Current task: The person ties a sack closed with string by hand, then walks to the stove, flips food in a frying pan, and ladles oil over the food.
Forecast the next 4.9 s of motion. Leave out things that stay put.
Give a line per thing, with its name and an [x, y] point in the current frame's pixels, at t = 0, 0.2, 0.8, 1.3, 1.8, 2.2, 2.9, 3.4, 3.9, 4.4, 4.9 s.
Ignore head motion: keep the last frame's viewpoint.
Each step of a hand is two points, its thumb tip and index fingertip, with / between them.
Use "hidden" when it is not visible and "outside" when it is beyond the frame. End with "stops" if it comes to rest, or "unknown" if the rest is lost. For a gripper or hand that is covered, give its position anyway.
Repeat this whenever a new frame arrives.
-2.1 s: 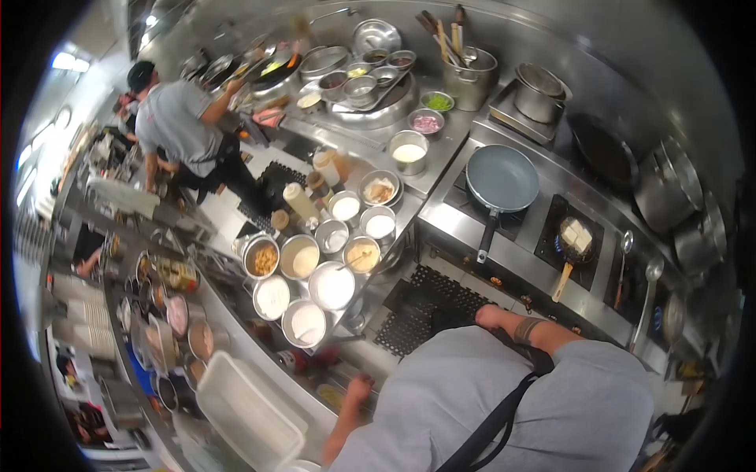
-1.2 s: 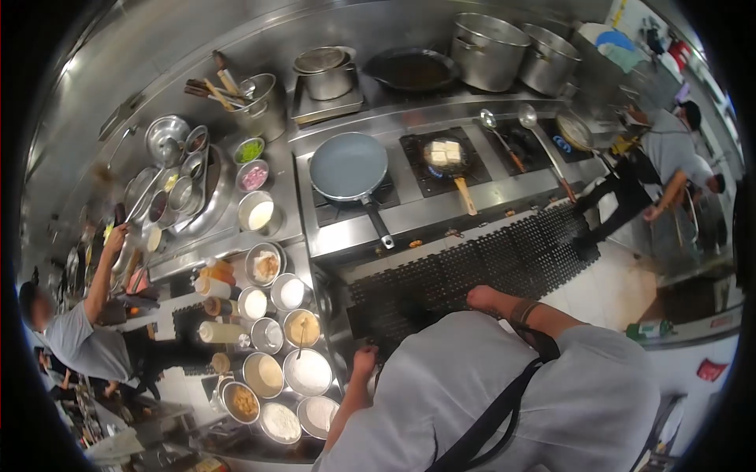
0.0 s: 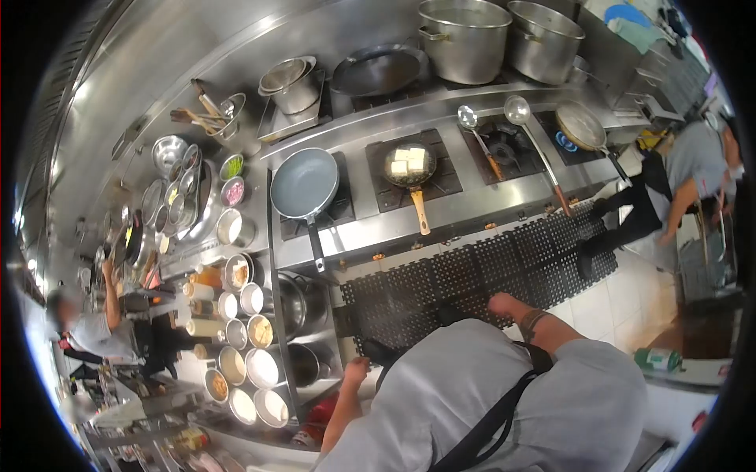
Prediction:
left hand: [368, 359]/[369, 360] [386, 365]/[385, 366] [391, 374]/[391, 373] [398, 340]/[398, 346] [462, 301]/[455, 306] [548, 256]/[537, 256] [624, 244]/[618, 243] [649, 242]/[644, 242] [643, 222]/[640, 222] [665, 232]/[663, 228] [683, 270]/[683, 268]
right hand: [495, 311]/[497, 311] [523, 297]/[524, 299] [467, 298]/[468, 299] [530, 302]/[531, 303] [579, 285]/[577, 292] [617, 317]/[613, 322] [603, 335]/[599, 335] [593, 334]/[590, 336] [661, 322]/[658, 322] [653, 321]/[650, 319] [650, 269]/[645, 269]

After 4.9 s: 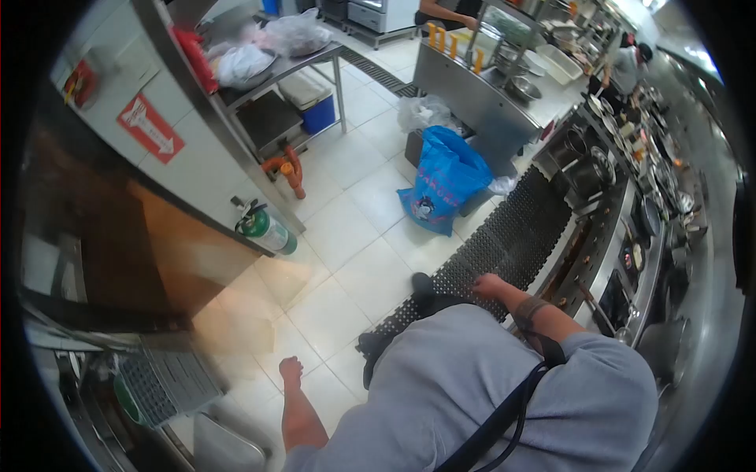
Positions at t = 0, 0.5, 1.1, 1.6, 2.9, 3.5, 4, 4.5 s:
red plastic string: hidden hidden [490, 172] [490, 172] [531, 144] [485, 114] [523, 92] [519, 74]
left hand: [296, 356]/[298, 358] [386, 316]/[385, 319] [421, 296]/[417, 296] [440, 163]/[436, 167] [529, 148]/[528, 151] [407, 120]/[407, 128] [352, 149]/[345, 149] [525, 80]/[524, 85]
right hand: [473, 292]/[475, 291] [497, 284]/[496, 286] [520, 226]/[518, 229] [519, 182]/[519, 184] [555, 93]/[555, 96] [579, 61]/[578, 63] [593, 40]/[591, 44] [573, 26]/[569, 25]

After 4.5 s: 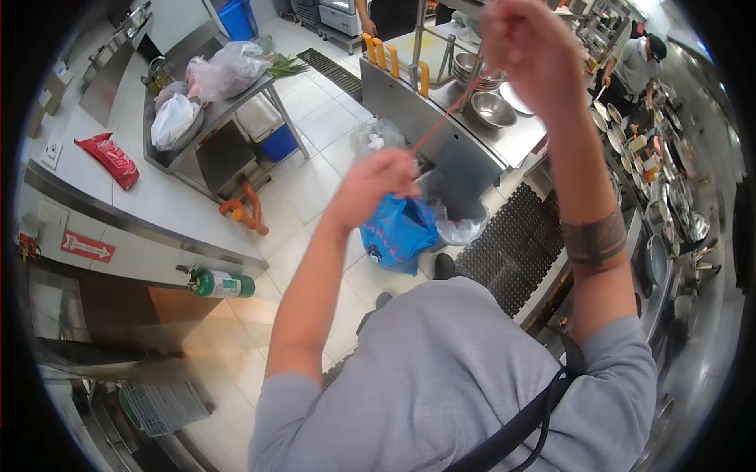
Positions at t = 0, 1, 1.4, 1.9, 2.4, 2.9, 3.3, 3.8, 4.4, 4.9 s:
red plastic string: [446, 114] [390, 136] [389, 165] [401, 158] [405, 145] [419, 127] [398, 69] [414, 78] [423, 23] [427, 31]
left hand: [405, 166]/[410, 171] [393, 110]/[393, 126] [361, 122]/[358, 134] [370, 123]/[364, 126] [345, 84]/[345, 88] [353, 15]/[357, 23] outside outside outside outside/[351, 4]
right hand: [506, 19]/[497, 18] [418, 159]/[410, 156] [457, 155]/[450, 165] [464, 149]/[465, 156] [441, 151]/[438, 160] [448, 106]/[469, 95] [356, 69]/[368, 69] [376, 112]/[379, 114] [395, 119]/[417, 109] [399, 24]/[394, 35]

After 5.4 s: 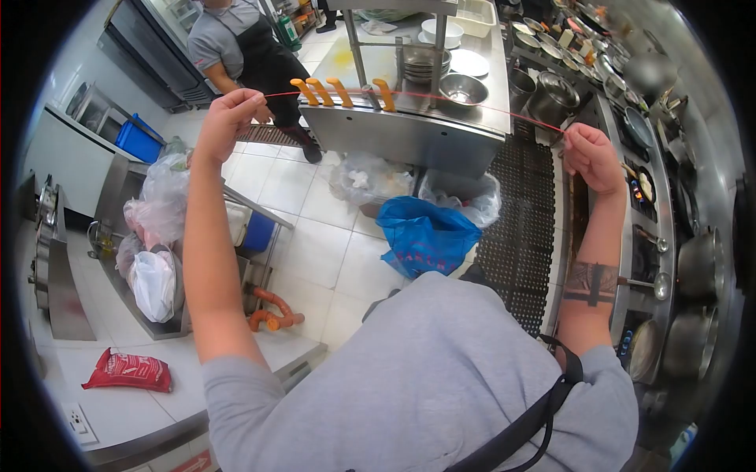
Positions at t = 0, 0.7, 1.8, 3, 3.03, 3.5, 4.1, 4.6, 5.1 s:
red plastic string: [419, 96] [433, 73] [419, 128] [423, 175] [425, 177] [502, 219] [469, 218] [416, 216] [451, 204]
left hand: [260, 96]/[263, 100] [262, 97]/[263, 104] [382, 116]/[378, 130] [348, 138]/[358, 142] [351, 141]/[360, 145] [391, 213]/[389, 218] [386, 226]/[386, 222] [395, 246]/[392, 226] [415, 240]/[415, 234]
right hand: [573, 129]/[571, 143] [625, 103]/[618, 111] [435, 156]/[433, 158] [472, 195]/[469, 194] [473, 198]/[471, 197] [512, 214]/[510, 215] [442, 201]/[446, 198] [406, 237]/[406, 231] [476, 183]/[475, 183]

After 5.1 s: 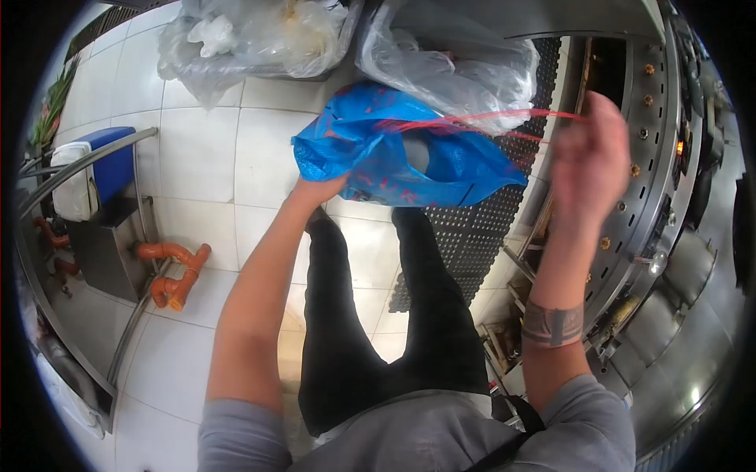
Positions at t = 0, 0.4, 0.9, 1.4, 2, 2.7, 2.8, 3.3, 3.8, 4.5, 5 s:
blue woven sack: [396, 151] [385, 150] [384, 146] [371, 142] [373, 145] [359, 151] [378, 135] [362, 147] [365, 146] [375, 143] [375, 140]
red plastic string: [484, 119] [412, 105] [428, 119] [442, 133] [483, 150] [372, 125] [335, 109] [367, 127] [377, 132] [418, 170] [423, 180]
left hand: [355, 160]/[354, 142] [373, 158]/[373, 121] [382, 160]/[383, 128] [389, 153]/[392, 129] [392, 161]/[387, 155] [403, 157]/[398, 140] [400, 160]/[398, 142] [394, 162]/[392, 144] [395, 168]/[399, 148] [402, 150]/[395, 133] [400, 149]/[383, 127]
right hand: [588, 103]/[578, 95] [397, 147]/[399, 134] [435, 162]/[444, 139] [389, 164]/[394, 159] [446, 174]/[452, 151] [353, 104]/[343, 100] [280, 175]/[267, 165] [384, 128]/[383, 123] [406, 136]/[406, 132] [419, 180]/[418, 181] [433, 191]/[426, 195]

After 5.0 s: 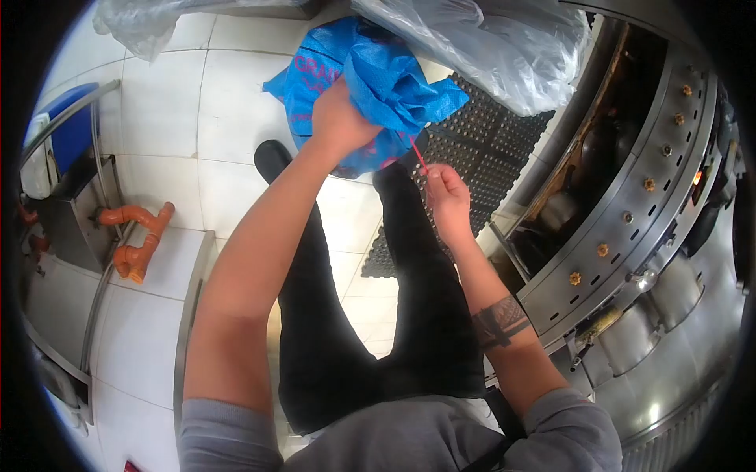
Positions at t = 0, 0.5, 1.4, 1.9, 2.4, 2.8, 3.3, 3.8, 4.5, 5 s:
blue woven sack: [361, 94] [347, 92] [335, 102] [326, 116] [317, 117] [329, 108] [331, 93] [332, 102] [348, 90] [352, 94]
red plastic string: [418, 155] [359, 79] [334, 124] [321, 113] [334, 111] [347, 103] [350, 76] [384, 102] [398, 123] [403, 156]
left hand: [392, 112]/[373, 80] [390, 110]/[388, 105] [393, 120]/[389, 108] [389, 130]/[379, 114] [367, 155]/[369, 115] [365, 160]/[347, 137] [380, 120]/[338, 90] [352, 116]/[342, 112] [377, 108]/[364, 116] [368, 96]/[354, 115]
right hand: [430, 171]/[419, 175] [300, 134]/[297, 134] [334, 142]/[350, 140] [292, 96]/[302, 97] [321, 41]/[332, 67] [311, 53]/[316, 71] [357, 32]/[355, 59] [404, 41]/[407, 61] [423, 108]/[432, 146] [421, 157]/[436, 198]

